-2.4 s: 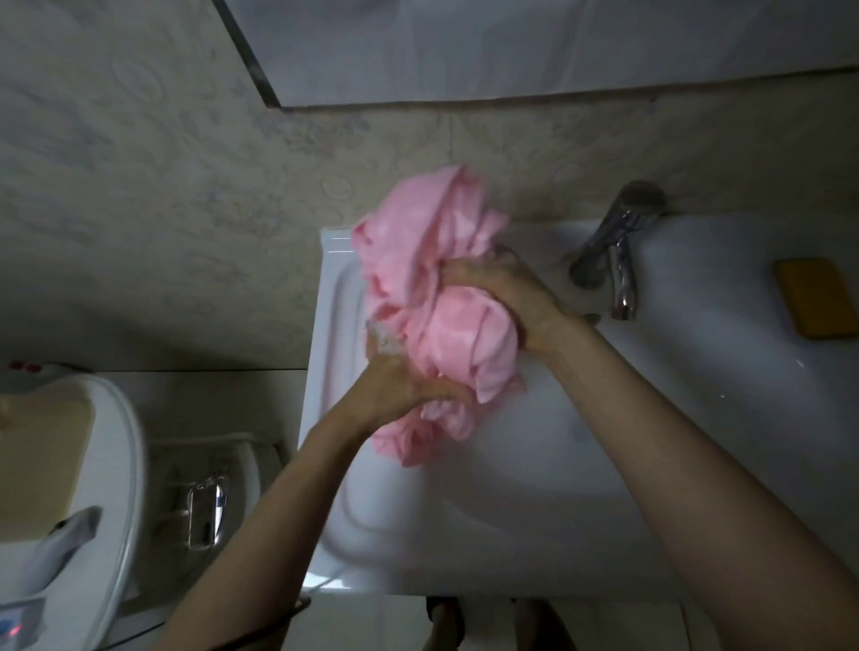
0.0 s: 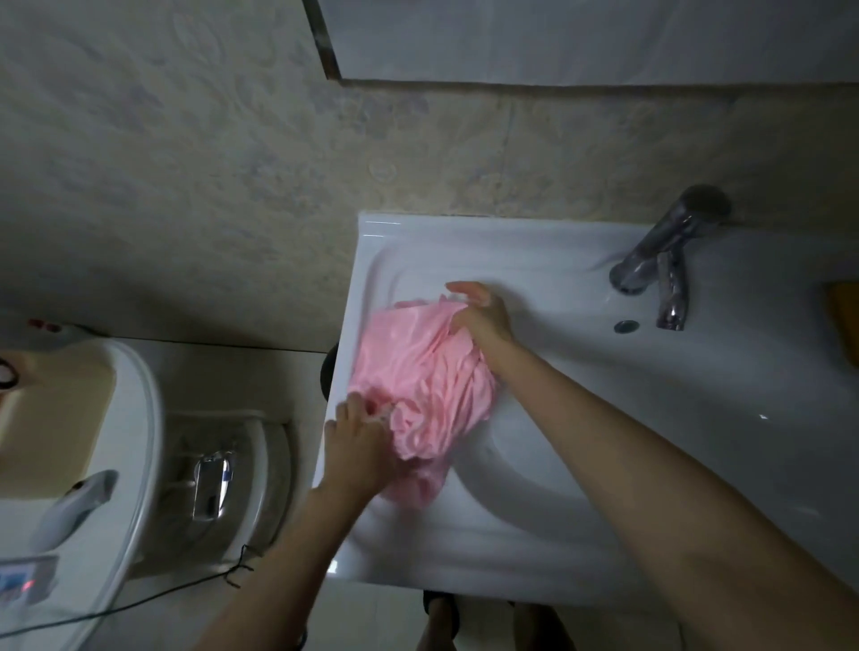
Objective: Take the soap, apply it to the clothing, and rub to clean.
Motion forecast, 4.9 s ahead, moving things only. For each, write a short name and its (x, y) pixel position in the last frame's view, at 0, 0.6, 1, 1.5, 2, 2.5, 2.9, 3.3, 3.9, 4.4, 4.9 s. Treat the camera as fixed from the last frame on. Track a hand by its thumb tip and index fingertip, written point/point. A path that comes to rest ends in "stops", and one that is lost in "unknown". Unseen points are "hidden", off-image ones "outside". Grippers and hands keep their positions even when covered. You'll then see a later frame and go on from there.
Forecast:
pink garment: (421, 387) (420, 408) (421, 410) (425, 424) (430, 438) (435, 453) (441, 463) (423, 423) (432, 387) (439, 391) (420, 399)
left hand: (418, 465)/(386, 401) (406, 409)/(396, 408) (411, 415)/(408, 393) unknown
right hand: (449, 325)/(446, 289) (388, 380)/(393, 335) (406, 362)/(424, 349) unknown

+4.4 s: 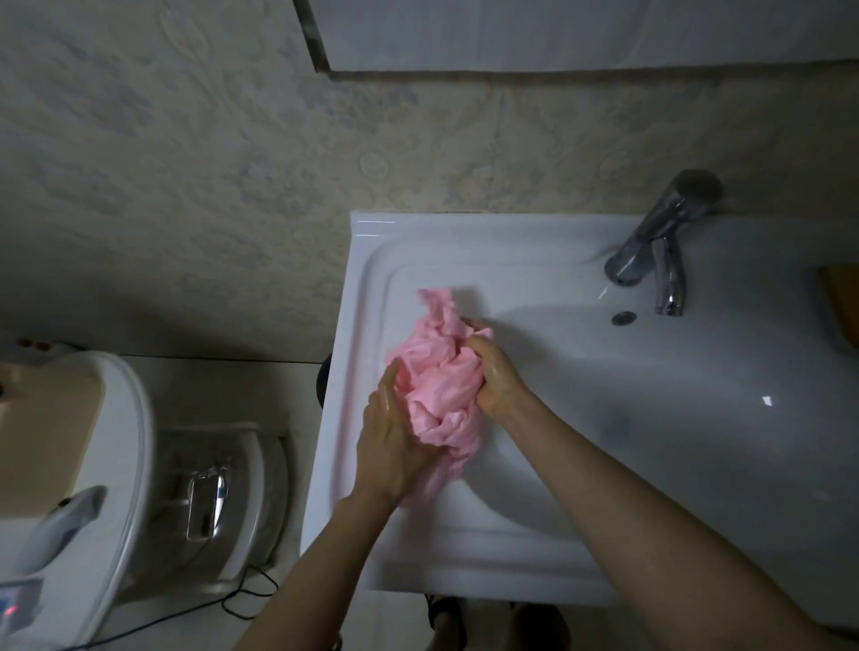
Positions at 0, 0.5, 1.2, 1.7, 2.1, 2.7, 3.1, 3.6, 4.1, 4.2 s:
pink garment: (438, 387) (418, 397) (431, 432) (424, 426) (427, 436) (427, 416) (429, 412) (416, 375) (416, 403) (410, 418)
left hand: (465, 426)/(400, 365) (453, 430)/(397, 394) (421, 426)/(401, 391) (430, 427)/(407, 410) (433, 426)/(402, 411) (445, 420)/(407, 405) (456, 418)/(415, 395) (461, 441)/(451, 377) (441, 403)/(400, 385) (415, 440)/(387, 410)
right hand: (454, 344)/(442, 330) (381, 356)/(408, 341) (376, 408)/(385, 407) (392, 356)/(404, 357) (396, 381)/(405, 379) (405, 330)/(419, 340) (407, 324)/(419, 335) (445, 293)/(459, 294) (423, 363)/(421, 313) (391, 393)/(396, 353)

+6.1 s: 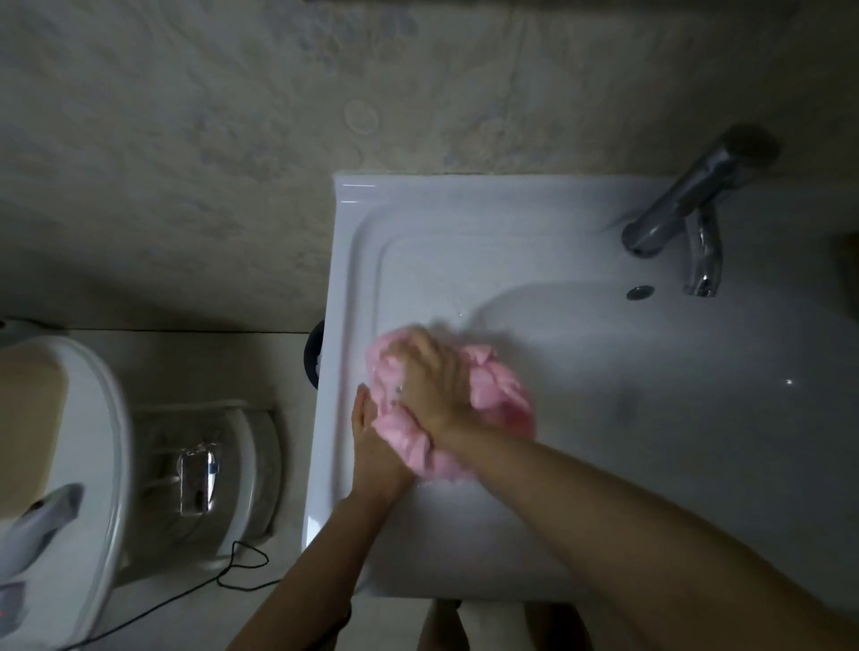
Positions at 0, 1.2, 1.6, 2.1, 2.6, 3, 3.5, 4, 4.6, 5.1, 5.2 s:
pink garment: (443, 405) (439, 409) (436, 399) (432, 385) (429, 371) (422, 384) (428, 377) (422, 378) (452, 353) (434, 324) (435, 337)
left hand: (439, 419)/(393, 394) (431, 451)/(426, 463) unknown
right hand: (402, 364)/(393, 356) (405, 423)/(419, 373) unknown

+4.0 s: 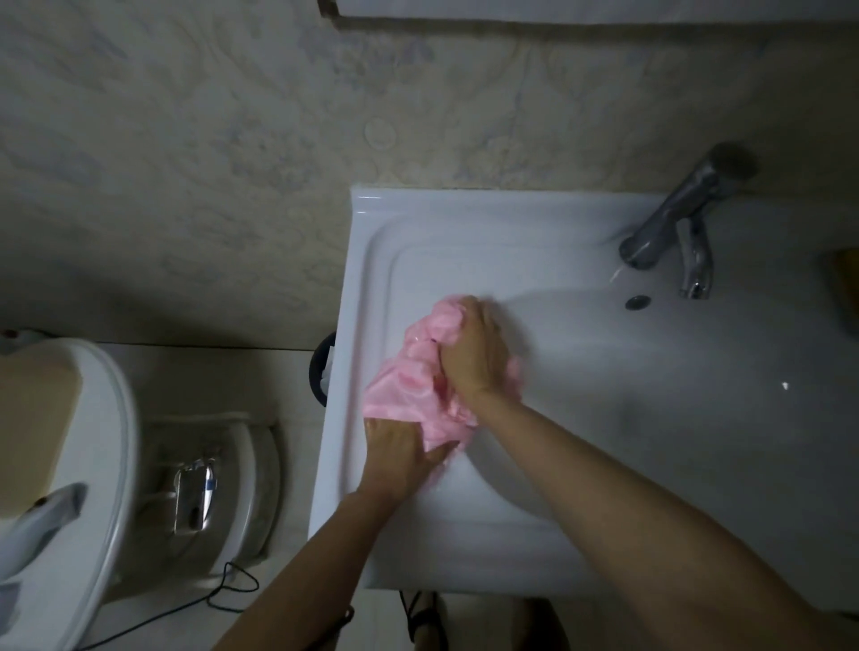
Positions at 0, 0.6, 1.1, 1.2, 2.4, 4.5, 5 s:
pink garment: (429, 378) (459, 350) (444, 320) (444, 333) (425, 408) (441, 355) (423, 352)
left hand: (456, 430)/(431, 414) (437, 409)/(398, 370) (449, 350)/(431, 351) (448, 336)/(437, 322) (430, 434)/(402, 370) (395, 354)/(406, 356) (461, 399)/(420, 388)
right hand: (454, 321)/(455, 305) (466, 281)/(468, 290) (463, 255)/(445, 260) (472, 267)/(461, 276) (403, 364)/(416, 347) (481, 298)/(473, 301) (395, 302)/(408, 295)

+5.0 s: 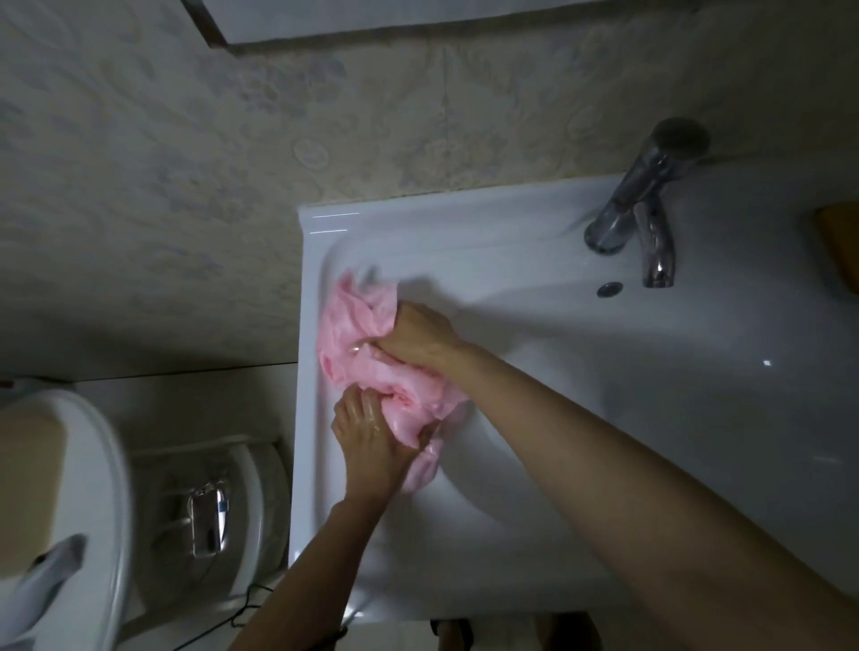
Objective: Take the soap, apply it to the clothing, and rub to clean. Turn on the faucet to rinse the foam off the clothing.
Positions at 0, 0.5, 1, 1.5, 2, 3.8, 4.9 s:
pink garment: (389, 372) (398, 385) (413, 383) (460, 373) (581, 380) (621, 426) (605, 430)
left hand: (432, 417)/(394, 405) (430, 422)/(386, 402) (402, 493)/(473, 472) (460, 430)/(452, 397) (577, 448)/(557, 365) (642, 414)/(604, 364) (603, 395)/(621, 398)
right hand: (350, 327)/(368, 314) (357, 342)/(372, 311) (400, 342)/(411, 340) (476, 357)/(474, 348) (611, 374)/(651, 321) (624, 393)/(617, 404) (608, 360)/(588, 375)

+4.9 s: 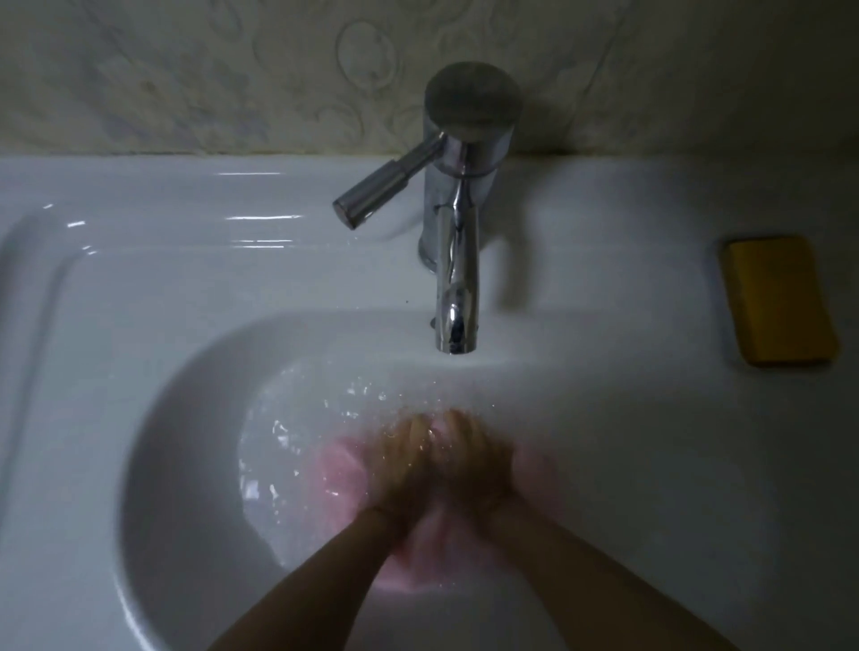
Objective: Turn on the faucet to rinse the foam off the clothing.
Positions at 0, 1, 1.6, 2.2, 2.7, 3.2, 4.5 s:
pink garment: (432, 505) (449, 479) (444, 476) (444, 486) (457, 462) (448, 482) (431, 456)
left hand: (448, 450)/(464, 459) (423, 503)/(422, 444) (443, 492)/(429, 432) (420, 437)/(394, 430) (432, 450)/(407, 369) (471, 521)/(442, 422) (387, 441)/(391, 453)
right hand: (447, 413)/(432, 424) (483, 499)/(499, 495) (428, 469)/(447, 425) (438, 423)/(456, 434) (489, 446)/(488, 371) (433, 492)/(449, 416) (505, 391)/(518, 351)

